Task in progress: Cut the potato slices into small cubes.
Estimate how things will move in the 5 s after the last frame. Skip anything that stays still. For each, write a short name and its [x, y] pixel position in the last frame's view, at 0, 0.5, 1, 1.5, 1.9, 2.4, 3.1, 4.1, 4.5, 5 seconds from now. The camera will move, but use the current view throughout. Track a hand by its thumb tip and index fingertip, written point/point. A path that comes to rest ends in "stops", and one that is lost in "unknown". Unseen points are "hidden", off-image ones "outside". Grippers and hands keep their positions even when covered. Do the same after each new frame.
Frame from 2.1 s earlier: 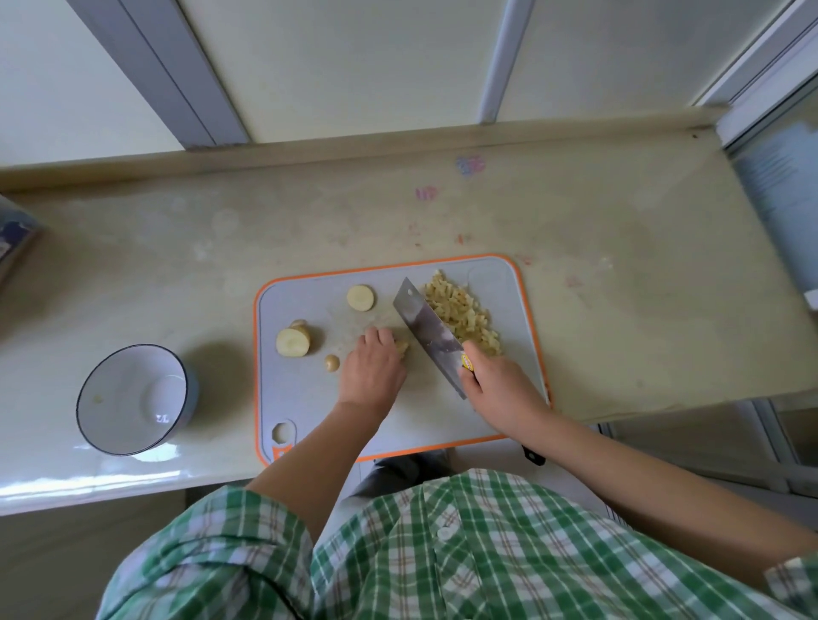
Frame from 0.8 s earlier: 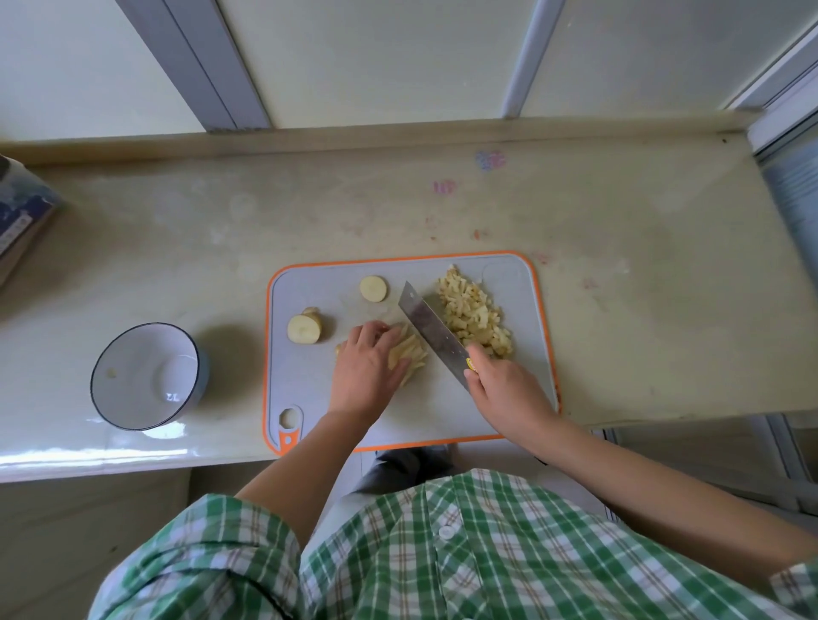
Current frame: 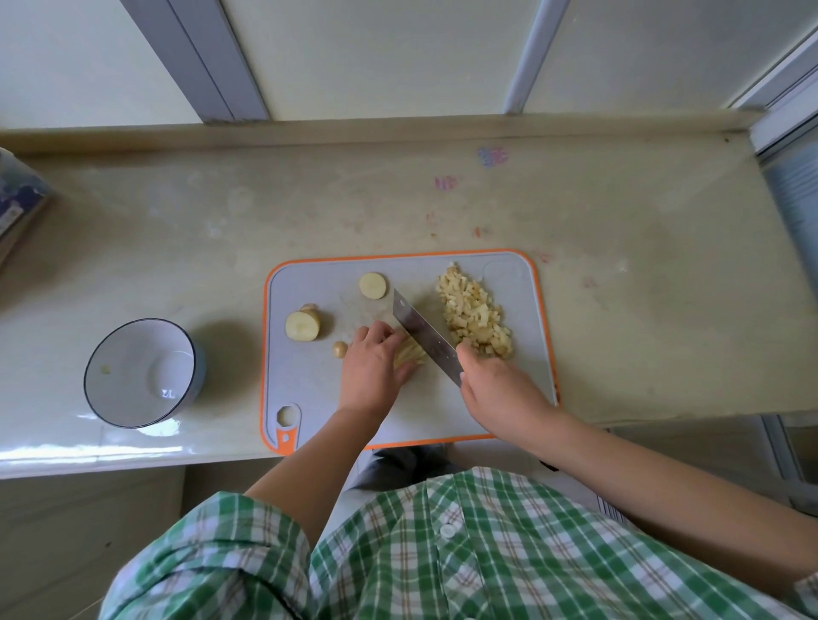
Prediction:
steel cleaver with black handle: [428, 336] [421, 333] [429, 331] [432, 326] [420, 337] [414, 330] [415, 341] [407, 339] [402, 334] [401, 343]
bunch of potato strips: [406, 348] [409, 351] [408, 350] [409, 354] [408, 361] [409, 361] [405, 364] [404, 362] [403, 360] [404, 355]
left hand: [411, 365]/[402, 338] [410, 364]/[409, 340] [412, 364]/[404, 345] [396, 336]/[387, 334] [404, 360]/[403, 359] [407, 356]/[402, 355] [400, 364]/[396, 364] [400, 368]/[394, 356] [400, 365]/[395, 350] [397, 366]/[385, 358]
right hand: [463, 371]/[459, 359] [459, 371]/[454, 353] [465, 365]/[465, 358] [467, 360]/[468, 358] [457, 374]/[452, 356] [447, 367]/[448, 354] [449, 375]/[446, 358] [444, 375]/[441, 354] [437, 369]/[437, 354] [439, 377]/[435, 357]

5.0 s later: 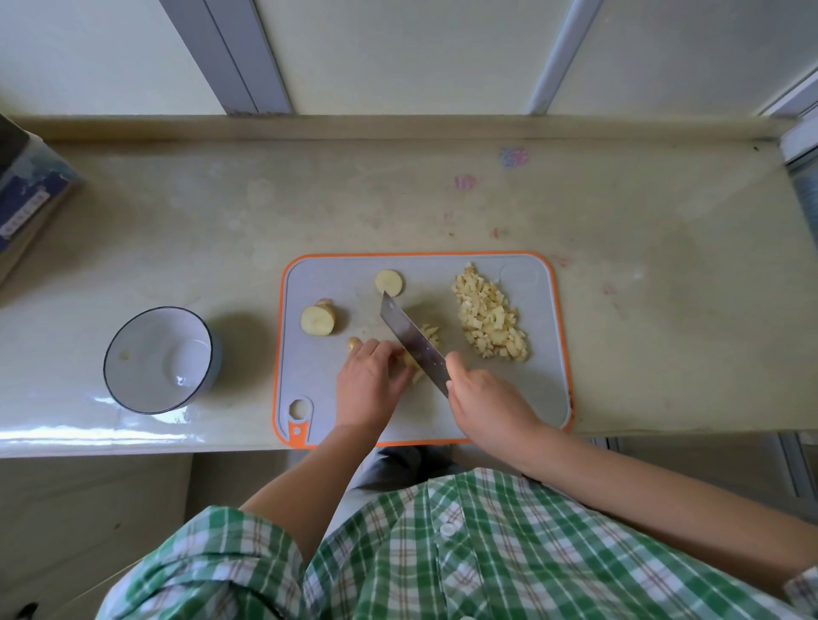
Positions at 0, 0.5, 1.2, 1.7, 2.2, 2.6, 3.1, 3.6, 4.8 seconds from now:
steel cleaver with black handle: [415, 341] [408, 343] [416, 373] [437, 344] [451, 327] [470, 308] [417, 342] [410, 347] [438, 336]
bunch of potato strips: [418, 354] [422, 347] [431, 342] [468, 325] hidden hidden hidden hidden hidden
round potato slice: [389, 283] [389, 283] [389, 283] [389, 283] [389, 283] [390, 290] [366, 314] [365, 329] [414, 361]
left hand: [410, 365]/[399, 356] [406, 365]/[400, 365] [372, 351]/[368, 348] [380, 347]/[380, 343] [374, 307]/[374, 296] [377, 294]/[388, 276] [361, 323]/[363, 312] [356, 345]/[359, 329] [420, 368]/[400, 353]
right hand: [453, 377]/[449, 358] [449, 384]/[440, 363] [448, 396]/[449, 386] [466, 377]/[470, 381] [480, 359]/[486, 363] [492, 346]/[501, 352] [443, 371]/[451, 375] [441, 380]/[443, 375] [472, 372]/[473, 362]

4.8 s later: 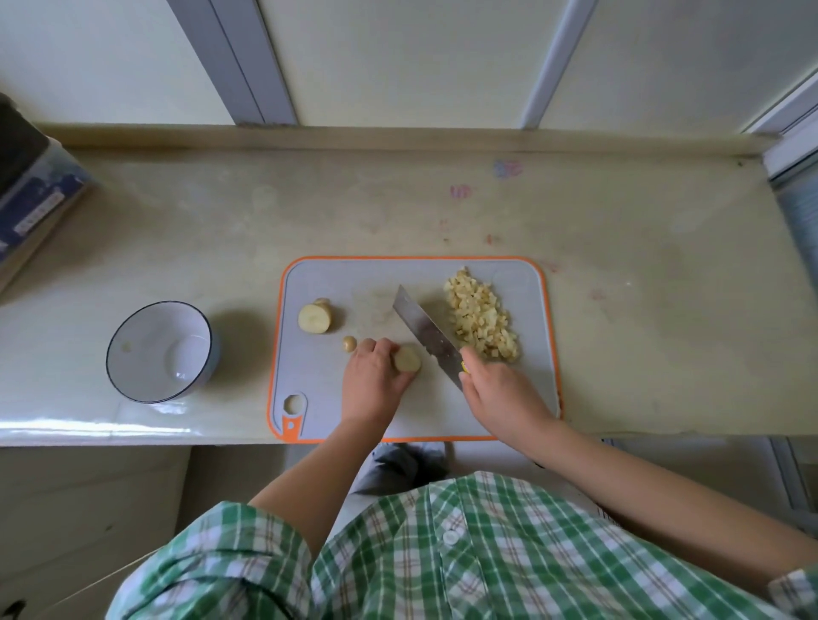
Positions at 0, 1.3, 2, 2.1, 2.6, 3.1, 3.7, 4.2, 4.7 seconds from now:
steel cleaver with black handle: [429, 334] [416, 349] [411, 347] [412, 349] [400, 343] [407, 351] [410, 335] [453, 321] [443, 333]
left hand: [412, 366]/[394, 352] [401, 366]/[393, 364] [392, 362]/[389, 366] [392, 360]/[389, 366] [391, 361]/[391, 365] [389, 359]/[392, 365] [392, 358]/[388, 360] [392, 373]/[404, 354] [412, 365]/[411, 343]
right hand: [462, 369]/[464, 360] [451, 381]/[449, 367] [446, 376]/[447, 370] [447, 378]/[449, 374] [436, 376]/[435, 356] [442, 381]/[440, 365] [439, 368]/[444, 363] [478, 355]/[487, 359] [472, 365]/[478, 371]

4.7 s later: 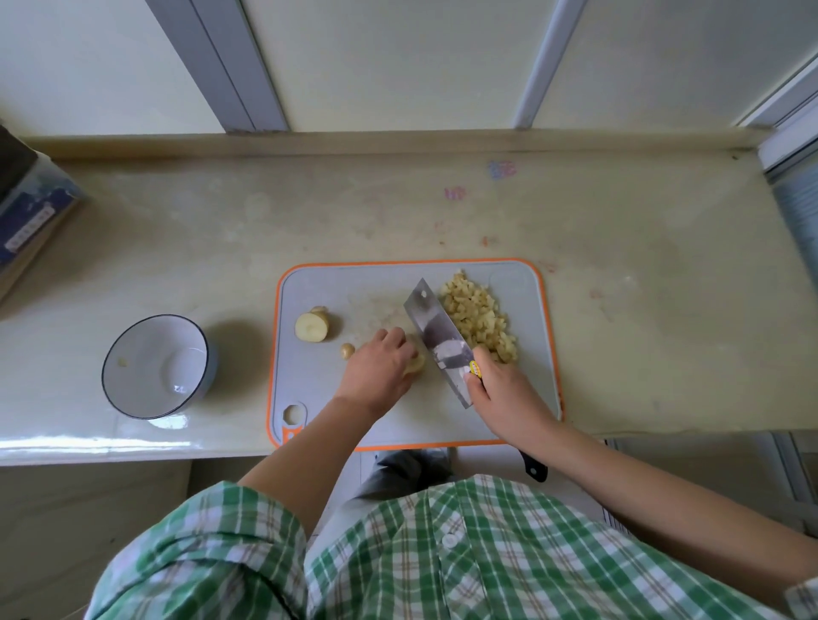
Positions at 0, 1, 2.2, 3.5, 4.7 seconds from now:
steel cleaver with black handle: [441, 339] [435, 335] [411, 336] [400, 332] [405, 318]
round potato slice: [414, 362] [410, 356] [403, 358] [401, 360] [396, 360]
left hand: [411, 371]/[410, 349] [413, 370]/[400, 354] [399, 370]/[394, 370] [394, 368]/[394, 368] [381, 356]/[376, 351]
right hand: [471, 370]/[477, 376] [465, 366]/[467, 361] [440, 375]/[440, 357] [428, 369]/[430, 352] [427, 358]/[434, 354]

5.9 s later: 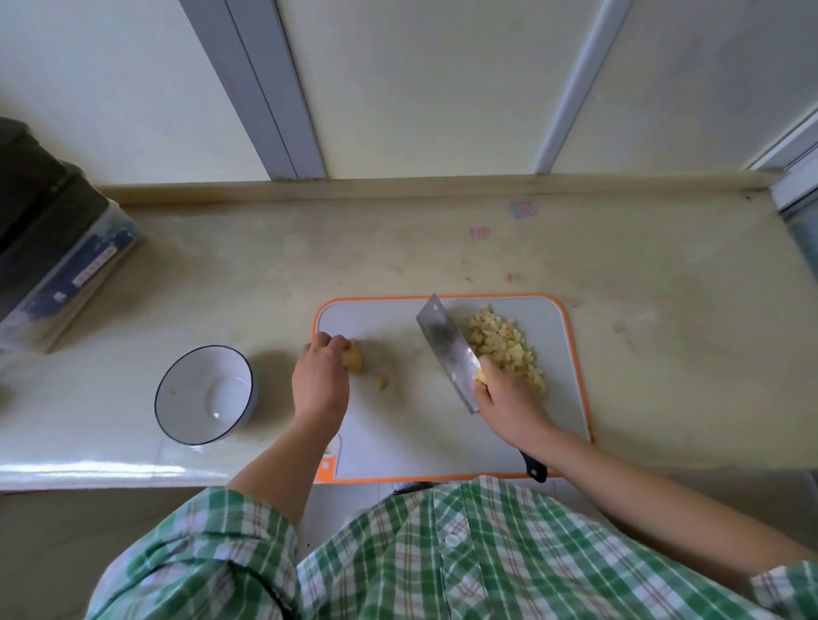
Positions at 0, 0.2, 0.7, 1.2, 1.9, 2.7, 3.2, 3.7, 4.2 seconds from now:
steel cleaver with black handle: [450, 352] [451, 354] [449, 355] [473, 359] [487, 336] [447, 354] [465, 359] [456, 353] [447, 357]
stack of thick potato slices: [350, 359] [352, 361] [357, 357] [433, 381] [415, 382] [396, 384] [413, 376] [436, 374] [435, 375]
small potato end slice: hidden hidden hidden [449, 365] [444, 356] [348, 350] stops
left hand: [333, 368]/[345, 344] [334, 369]/[339, 354] [348, 375]/[347, 365] [413, 386]/[422, 377] [417, 368]/[428, 346] [347, 349]/[331, 342] [419, 387]/[403, 359] [432, 373]/[420, 367] [427, 376]/[424, 370]
right hand: [477, 378]/[485, 381] [478, 380]/[487, 385] [476, 382]/[483, 387] [497, 389]/[505, 392] [510, 371]/[519, 377] [473, 382]/[479, 380] [491, 389]/[496, 391] [489, 383]/[490, 375] [481, 390]/[477, 380]

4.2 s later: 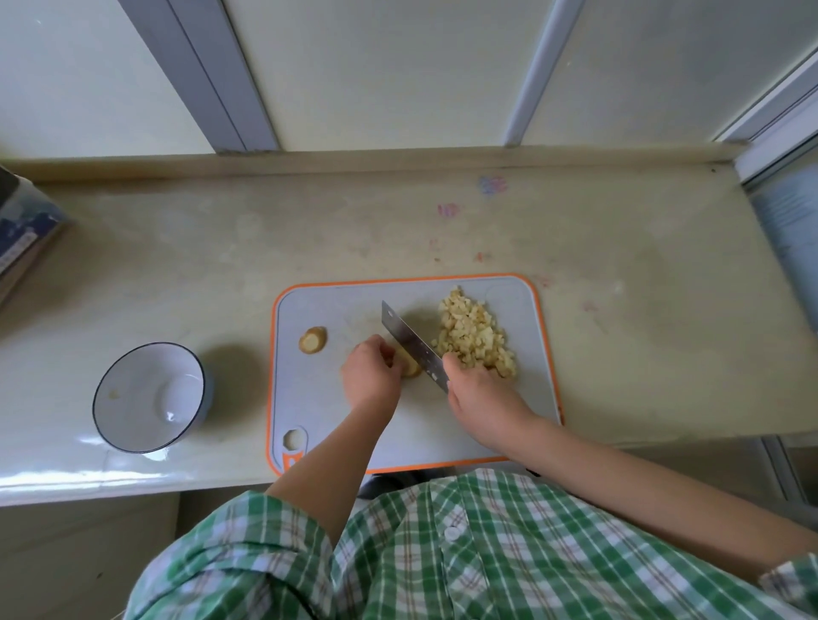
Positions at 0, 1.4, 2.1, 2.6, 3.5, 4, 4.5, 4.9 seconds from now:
steel cleaver with black handle: [415, 345] [402, 337] [405, 341] [392, 330] [388, 338] [433, 291] [449, 320] [433, 332]
left hand: [396, 364]/[393, 357] [395, 366]/[394, 362] [391, 364]/[388, 363] [391, 363]/[389, 364] [388, 369]/[391, 377] [394, 373]/[400, 341] [390, 379]/[395, 358] [398, 373]/[392, 345]
right hand: [451, 377]/[447, 367] [446, 371]/[436, 357] [439, 371]/[440, 361] [429, 366]/[427, 354] [429, 373]/[422, 359] [455, 331]/[461, 332] [469, 356]/[478, 359] [454, 366]/[463, 368]

